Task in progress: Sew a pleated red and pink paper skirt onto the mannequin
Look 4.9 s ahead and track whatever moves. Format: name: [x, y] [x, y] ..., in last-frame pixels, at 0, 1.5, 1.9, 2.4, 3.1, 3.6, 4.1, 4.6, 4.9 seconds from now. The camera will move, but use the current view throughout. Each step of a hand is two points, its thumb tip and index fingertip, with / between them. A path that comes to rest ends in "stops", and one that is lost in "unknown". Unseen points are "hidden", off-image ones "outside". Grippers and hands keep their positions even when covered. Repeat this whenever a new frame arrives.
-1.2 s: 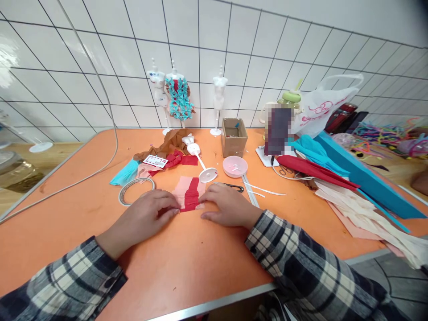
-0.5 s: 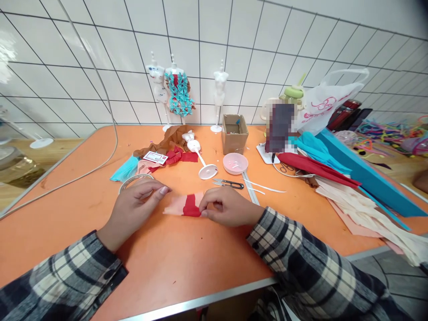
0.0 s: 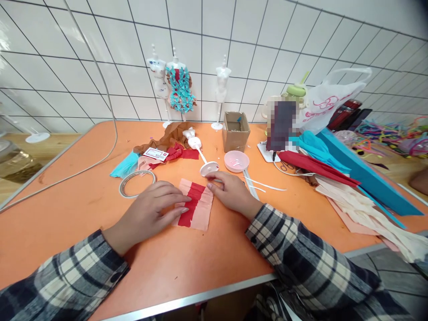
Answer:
pleated red and pink paper: [195, 204] [193, 205] [194, 203] [195, 203] [195, 199] [192, 195] [191, 195] stops
left hand: [182, 205]/[189, 203] [184, 216]/[185, 220] [183, 213]/[182, 218] [185, 211]/[180, 213] [203, 227]/[208, 216] [196, 219]/[202, 213] [197, 217]/[201, 214] [194, 209]/[198, 207] [196, 208]/[198, 207]
right hand: [210, 185]/[206, 179] [213, 213]/[211, 216] [214, 210]/[212, 214] [214, 209]/[219, 212] [209, 209]/[220, 208] [214, 209]/[203, 213] [217, 203]/[204, 205] [204, 203]/[204, 203] [205, 202]/[202, 202]

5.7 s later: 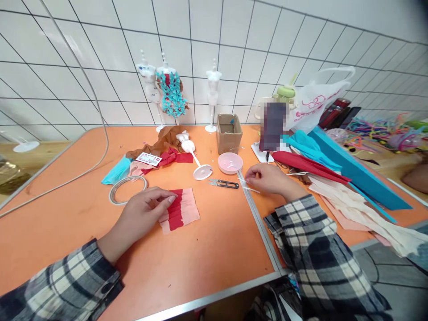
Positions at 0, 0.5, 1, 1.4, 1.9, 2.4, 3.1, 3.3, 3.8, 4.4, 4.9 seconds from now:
short white tape strip: [249, 188] [246, 182] [191, 215] [190, 211] [192, 216] [188, 219] [191, 221] [197, 221] [246, 187] [246, 187] [249, 194]
small torn piece of white tape: hidden hidden hidden hidden hidden hidden hidden [175, 202] [170, 186] [175, 196] [184, 199]
left hand: [175, 196]/[175, 200] [176, 198]/[177, 201] [189, 211]/[193, 215] [188, 213]/[188, 218] [188, 215]/[191, 221] [185, 218]/[189, 225] [189, 220]/[191, 229] [173, 200]/[176, 209] [169, 193]/[177, 182] [178, 198]/[183, 192] [187, 199]/[192, 198]
right hand: [250, 181]/[247, 182] [254, 191]/[254, 193] [199, 214]/[201, 217] [194, 218]/[188, 206] [196, 214]/[198, 214] [192, 217]/[194, 220] [194, 222]/[189, 222] [199, 217]/[194, 226] [250, 188]/[246, 180] [248, 191]/[253, 184] [196, 199]/[192, 195]

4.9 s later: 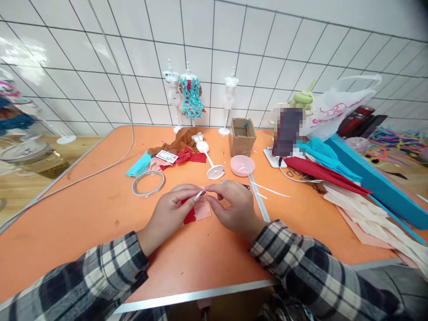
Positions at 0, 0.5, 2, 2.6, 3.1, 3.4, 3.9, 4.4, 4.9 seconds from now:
right hand: [210, 195]/[206, 191] [198, 199]/[198, 199] [203, 195]/[198, 195] [202, 200]/[193, 195] [205, 197]/[197, 193] [204, 198]/[199, 195] [205, 199]/[203, 201] [209, 195]/[210, 196] [203, 199]/[202, 199]

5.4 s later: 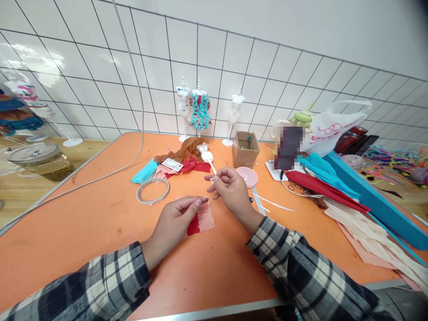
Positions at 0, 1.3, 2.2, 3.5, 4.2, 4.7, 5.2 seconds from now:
pleated red and pink paper: [200, 218] [200, 218] [200, 218] [203, 209] stops
small torn piece of white tape: [204, 200] [201, 195] [201, 209] hidden hidden hidden hidden
left hand: [203, 200]/[207, 200] [199, 204]/[207, 195] [202, 208]/[211, 205] [206, 219]/[206, 223] stops
right hand: [212, 177]/[216, 179] [229, 154]/[224, 149] [210, 202]/[207, 204] [218, 211]/[216, 214] [218, 213]/[215, 215] [216, 213]/[212, 217] [215, 216]/[212, 217]

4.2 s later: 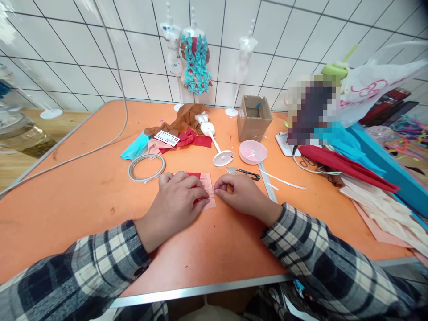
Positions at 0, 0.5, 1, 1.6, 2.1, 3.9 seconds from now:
pleated red and pink paper: [203, 187] [203, 185] [203, 185] [203, 186] [200, 184] [192, 186]
left hand: [205, 196]/[205, 202] [205, 196]/[205, 201] [207, 196]/[208, 201] [206, 195]/[207, 199] [202, 192]/[203, 197] [175, 177]/[168, 179]

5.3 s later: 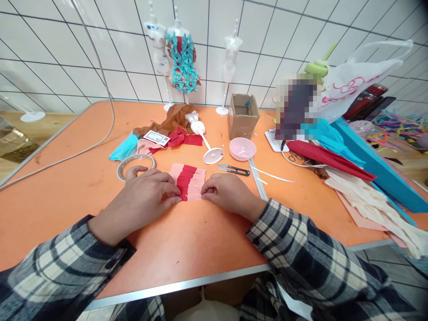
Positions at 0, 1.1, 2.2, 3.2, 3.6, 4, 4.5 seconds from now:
pleated red and pink paper: [187, 182] [188, 182] [189, 179] [188, 181] [188, 180] [181, 173] [178, 172]
left hand: [178, 195]/[177, 198] [171, 193]/[168, 187] [192, 202]/[195, 198] [190, 191]/[187, 192] [191, 191]/[185, 192] [182, 179]/[182, 176] [185, 182]/[187, 185]
right hand: [205, 195]/[204, 196] [208, 195]/[213, 193] [214, 193]/[204, 196] [208, 189]/[204, 188] [204, 189]/[200, 186] [263, 160]/[262, 165] [265, 183]/[265, 185]

